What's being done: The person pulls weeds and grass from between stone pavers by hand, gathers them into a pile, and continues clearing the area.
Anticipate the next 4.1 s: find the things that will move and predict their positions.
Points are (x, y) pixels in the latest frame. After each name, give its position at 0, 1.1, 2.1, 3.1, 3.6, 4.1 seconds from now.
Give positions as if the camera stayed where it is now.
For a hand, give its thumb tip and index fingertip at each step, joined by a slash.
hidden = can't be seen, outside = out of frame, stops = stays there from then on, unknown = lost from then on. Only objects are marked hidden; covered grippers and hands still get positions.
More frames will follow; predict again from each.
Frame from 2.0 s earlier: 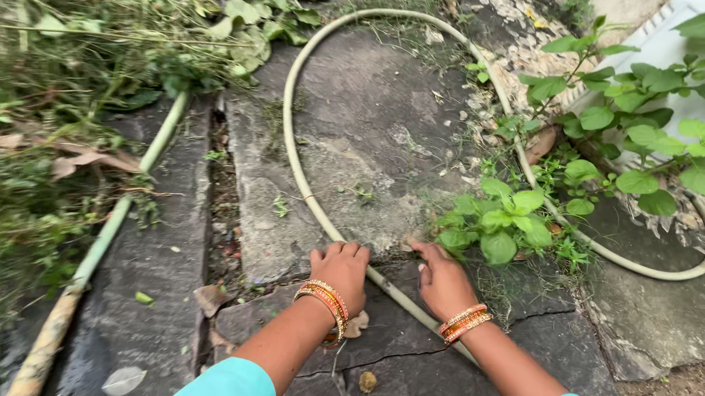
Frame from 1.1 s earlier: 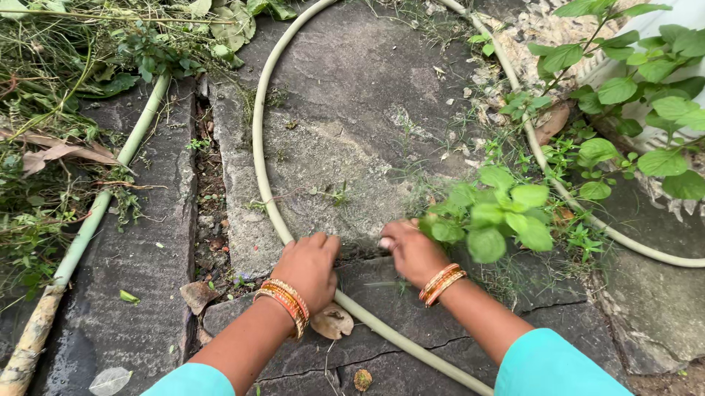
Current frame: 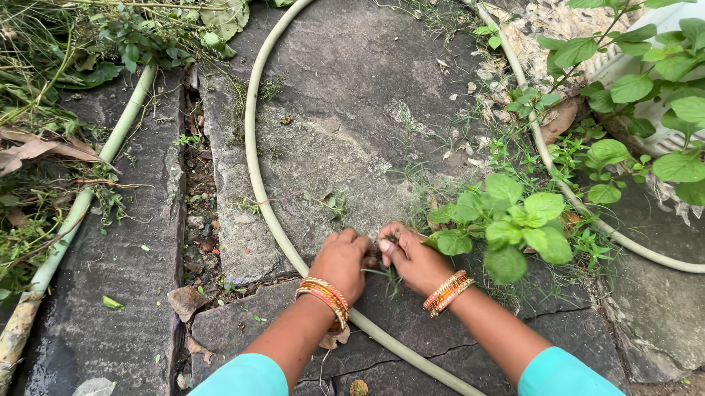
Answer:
bunch of leafy weeds and grass: (501, 224) (501, 224) (447, 205) (512, 221) (587, 261) (538, 298)
left hand: (363, 260)/(369, 248) (349, 250)/(348, 248) (347, 234)/(348, 241) (416, 292)/(420, 263) (441, 303)/(438, 279) (457, 290)/(440, 252)
right hand: (381, 245)/(378, 243) (424, 194)/(417, 209) (423, 238)/(429, 223) (468, 227)/(454, 231) (544, 291)/(534, 294) (522, 351)/(571, 349)

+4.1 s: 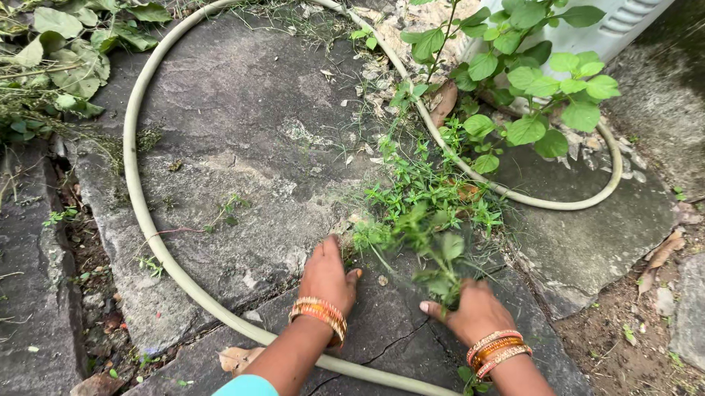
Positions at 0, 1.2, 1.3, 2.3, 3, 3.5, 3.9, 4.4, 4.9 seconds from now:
bunch of leafy weeds and grass: (435, 255) (472, 252) (478, 259) (423, 276) (494, 242) (491, 258) (495, 222) (487, 232) (483, 236)
left hand: (356, 272)/(333, 241) (356, 236)/(352, 222) (340, 262)/(339, 242) (379, 281)/(367, 258) (424, 274)/(417, 264) (448, 328)/(454, 307) (432, 266)/(437, 256) (418, 253)/(416, 241) (425, 262)/(426, 249)
right hand: (428, 308)/(470, 291) (447, 266)/(445, 275) (454, 271)/(451, 282) (432, 334)/(438, 288) (473, 254)/(475, 257) (480, 256)/(481, 268) (491, 210)/(486, 215) (515, 274)/(513, 240) (509, 269)/(502, 245)

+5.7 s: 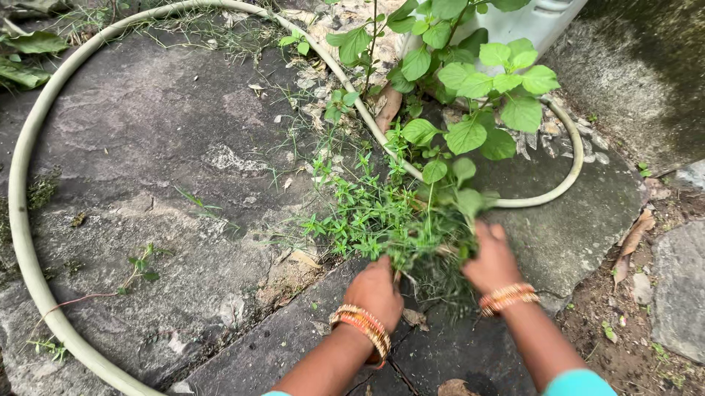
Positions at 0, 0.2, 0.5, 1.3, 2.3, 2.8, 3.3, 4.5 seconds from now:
bunch of leafy weeds and grass: (443, 225) (436, 203) (461, 199) (416, 220) (419, 184) (400, 223) (304, 230) (419, 207)
left hand: (388, 288)/(385, 268) (388, 276)/(387, 253) (382, 270)/(380, 255) (344, 283)/(338, 261) (345, 231)/(330, 215) (349, 295)/(347, 269) (279, 279)/(267, 278) (286, 272)/(281, 264)
right hand: (463, 254)/(475, 225) (449, 245)/(452, 208) (458, 211)/(462, 196) (409, 254)/(437, 225) (402, 188)/(403, 186) (395, 253)/(396, 241) (344, 266)/(331, 233) (406, 248)/(399, 231)

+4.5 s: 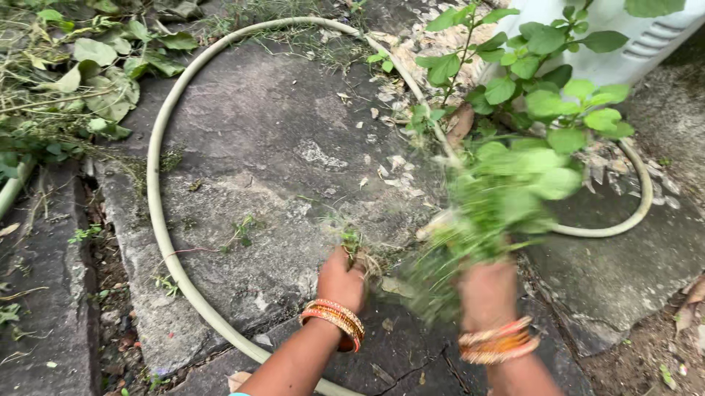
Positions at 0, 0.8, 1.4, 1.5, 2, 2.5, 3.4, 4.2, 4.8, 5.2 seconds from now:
bunch of leafy weeds and grass: (490, 215) (464, 223) (166, 190) outside outside outside outside outside outside outside
pile of pulled weeds: (61, 82) (61, 82) (61, 82) (61, 82) (61, 82) outside outside outside outside outside
left hand: (357, 259)/(352, 252) (426, 218)/(431, 215) (180, 214)/(193, 208) (85, 196)/(87, 214) outside outside outside outside outside outside
right hand: (473, 250)/(467, 235) (442, 268)/(444, 253) (227, 229)/(211, 210) (70, 248)/(58, 218) outside outside outside outside outside outside

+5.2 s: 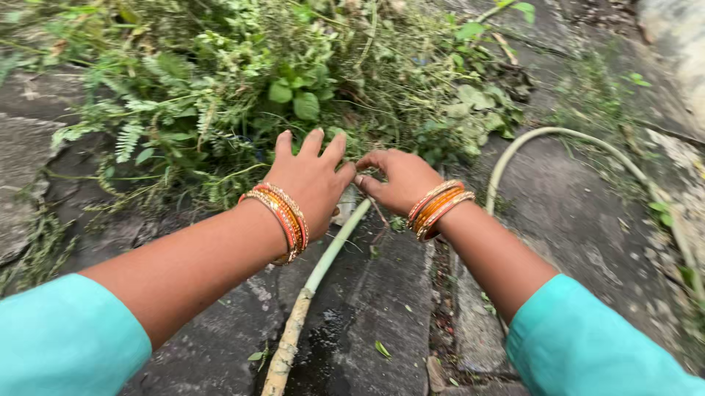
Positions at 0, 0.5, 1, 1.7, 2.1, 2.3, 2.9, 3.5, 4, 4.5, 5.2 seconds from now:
bunch of tall broadleaf weeds: outside outside outside outside outside outside outside outside outside outside (697, 297)
left hand: (329, 213)/(342, 167) (387, 249)/(405, 199) (477, 309)/(506, 253) outside outside outside outside (698, 394)/(685, 363) outside (696, 356)/(695, 353) (637, 328)/(643, 320)
right hand: (360, 181)/(360, 163) (414, 217)/(416, 198) (509, 282)/(512, 255) outside outside outside outside outside (702, 373)/(701, 379) outside (690, 366)/outside

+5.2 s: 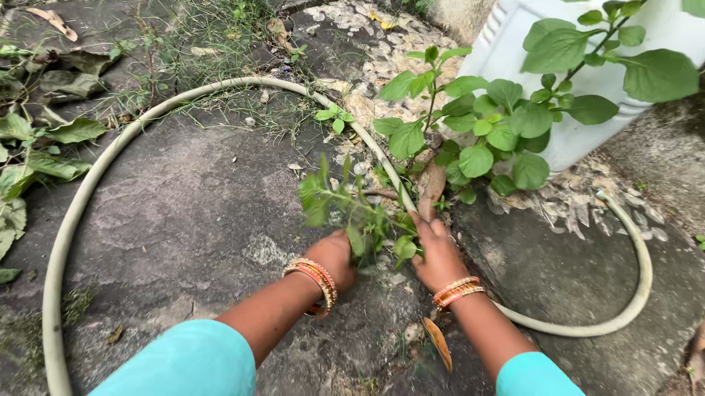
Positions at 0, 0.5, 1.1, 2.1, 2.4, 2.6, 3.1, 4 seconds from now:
bunch of tall broadleaf weeds: (352, 209) (405, 153) (458, 140) (456, 156) (468, 125) (507, 118) (522, 129) (467, 143)
slender leafy weed stalk: (421, 105) (421, 105) (421, 105) (421, 105) (421, 105) (421, 105) (439, 103) (340, 130)
left hand: (350, 264)/(358, 244) (357, 225)/(369, 198) (405, 294)/(400, 263) (377, 249)/(381, 240) (391, 222)/(389, 216) (400, 189)/(393, 176) (427, 158)/(424, 152) (347, 188)/(351, 206)
right hand: (416, 257)/(414, 211) (417, 210)/(416, 204) (435, 241)/(428, 240) (462, 226)/(484, 200) (460, 193)/(466, 182) (466, 197)/(469, 184) (468, 213)/(470, 209) (458, 239)/(458, 233)

